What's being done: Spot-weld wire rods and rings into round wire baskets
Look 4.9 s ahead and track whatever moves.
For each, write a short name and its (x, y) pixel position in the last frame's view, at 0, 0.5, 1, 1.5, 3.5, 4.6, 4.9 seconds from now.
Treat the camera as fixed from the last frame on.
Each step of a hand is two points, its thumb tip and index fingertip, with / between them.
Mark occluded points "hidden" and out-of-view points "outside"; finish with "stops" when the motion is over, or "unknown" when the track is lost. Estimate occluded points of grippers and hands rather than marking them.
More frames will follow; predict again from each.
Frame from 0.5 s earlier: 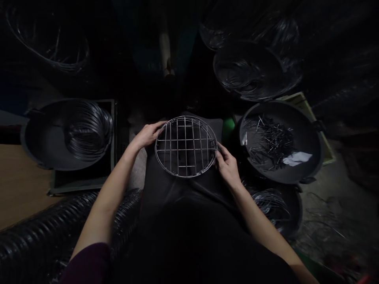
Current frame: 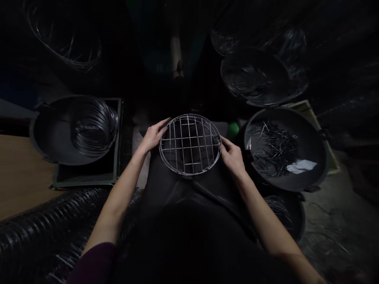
round wire grid basket: (190, 144) (193, 142) (197, 141) (191, 143) (163, 133) (187, 132) (186, 120)
short wire rods: hidden hidden hidden hidden hidden (251, 150) (256, 138)
left hand: (169, 126)/(172, 119) (170, 128)/(172, 122) (169, 129)/(172, 123) (171, 128)/(171, 120) (175, 127)/(167, 89) (183, 145)/(176, 110) (182, 134)/(178, 103)
right hand: (218, 143)/(215, 135) (214, 156)/(215, 147) (195, 173)/(212, 156) (223, 150)/(220, 141) (248, 145)/(251, 145) (255, 147)/(254, 147) (253, 139)/(254, 134)

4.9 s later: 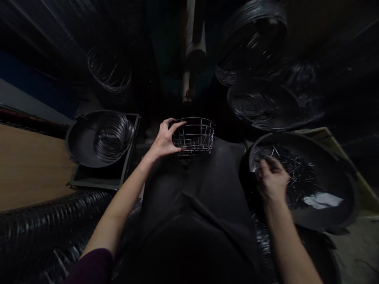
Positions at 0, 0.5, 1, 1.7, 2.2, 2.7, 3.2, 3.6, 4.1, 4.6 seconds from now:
round wire grid basket: (193, 137) (191, 134) (190, 123) (190, 114) (187, 112) (185, 109) (181, 106) (182, 116) (189, 118) (186, 116)
short wire rods: (259, 161) (195, 140) (188, 126) (188, 113) hidden hidden hidden hidden hidden hidden
left hand: (185, 150)/(183, 123) (187, 144)/(188, 124) (179, 136)/(181, 113) (182, 125)/(182, 101) (184, 119)/(181, 95) (184, 108)/(180, 85) (169, 117)/(152, 94) (177, 126)/(172, 102) (182, 127)/(180, 106) (183, 126)/(183, 105)
right hand: (256, 162)/(258, 157) (196, 141)/(195, 142) (190, 133)/(184, 128) (191, 120)/(185, 115) (198, 109)/(202, 111) (196, 97)/(200, 99) (218, 132)/(215, 141) (186, 126)/(188, 124) (190, 127)/(186, 114) (192, 123)/(186, 115)

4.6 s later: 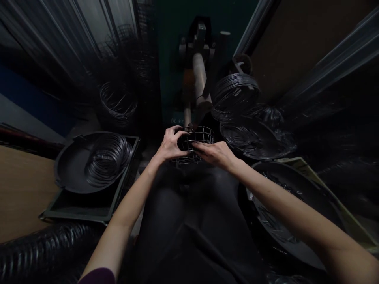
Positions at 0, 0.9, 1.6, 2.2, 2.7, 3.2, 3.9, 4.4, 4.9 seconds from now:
round wire grid basket: (192, 145) (191, 141) (189, 126) (186, 126) (188, 140) (195, 151) (195, 144) (192, 147) (190, 139)
left hand: (188, 153)/(189, 135) (188, 142)/(186, 125) (176, 147)/(170, 113) (172, 152)/(165, 122) (174, 150)/(159, 125) (188, 161)/(191, 142) (187, 153)/(188, 133) (187, 149)/(186, 131) (186, 138)/(185, 121)
right hand: (197, 151)/(191, 144) (200, 138)/(200, 137) (272, 168)/(270, 166) (265, 196)/(263, 193) unknown

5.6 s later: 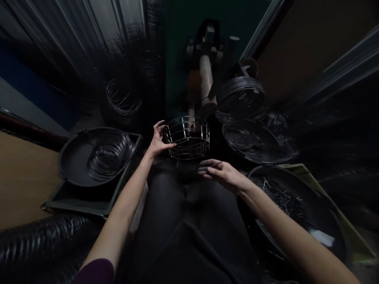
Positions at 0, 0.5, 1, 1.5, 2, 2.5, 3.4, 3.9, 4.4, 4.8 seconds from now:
round wire grid basket: (188, 138) (183, 142) (194, 148) (197, 145) (196, 143) (193, 140) (192, 135) (193, 126) stops
left hand: (177, 145)/(164, 122) (176, 150)/(172, 136) (189, 155)/(189, 140) (193, 152)/(192, 134) (190, 148)/(191, 132) (190, 139)/(188, 125) (173, 143)/(165, 124) (177, 146)/(169, 118) unknown
right hand: (206, 166)/(201, 164) (186, 143)/(184, 144) (197, 157)/(193, 150) (200, 151)/(195, 145) (199, 147)/(195, 140) (203, 137)/(204, 136) unknown

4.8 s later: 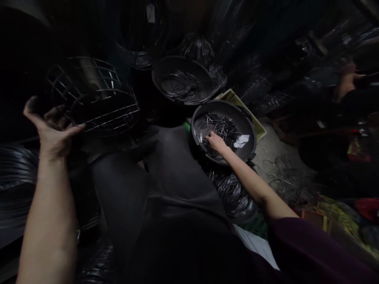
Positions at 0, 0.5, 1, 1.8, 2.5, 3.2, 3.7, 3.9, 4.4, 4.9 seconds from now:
round wire grid basket: (92, 96) (99, 135) (112, 132) (104, 123) (101, 118) (98, 109) (86, 135) (98, 134) (104, 127) (101, 124)
short wire rods: hidden (156, 139) (113, 135) (105, 123) hidden hidden hidden hidden hidden hidden
left hand: (87, 137)/(38, 100) (101, 152)/(68, 128) (111, 146)/(95, 124) (104, 132)/(84, 107) (98, 119)/(77, 96) (82, 136)/(47, 109) (88, 148)/(63, 120) (98, 145)/(83, 122) (102, 138)/(88, 113) (99, 132)/(81, 105)
right hand: (208, 140)/(205, 138) (157, 142)/(159, 137) (124, 141)/(112, 136) (111, 125)/(105, 124) (109, 107)/(112, 106) (149, 105)/(149, 124) (93, 142)/(101, 138) (103, 135)/(102, 129) (114, 130)/(105, 124) (111, 124)/(102, 118)

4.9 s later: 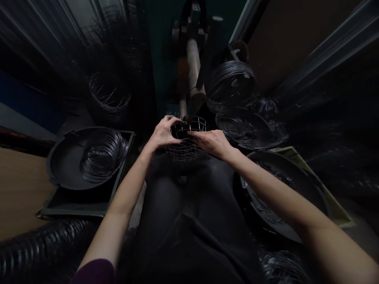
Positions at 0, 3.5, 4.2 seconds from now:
round wire grid base: hidden (180, 196) (194, 186)
left hand: (182, 142)/(182, 124) (142, 205)/(138, 191) (172, 170)/(170, 162)
right hand: (194, 140)/(189, 134) (197, 184)/(195, 183) (252, 93)/(248, 93)

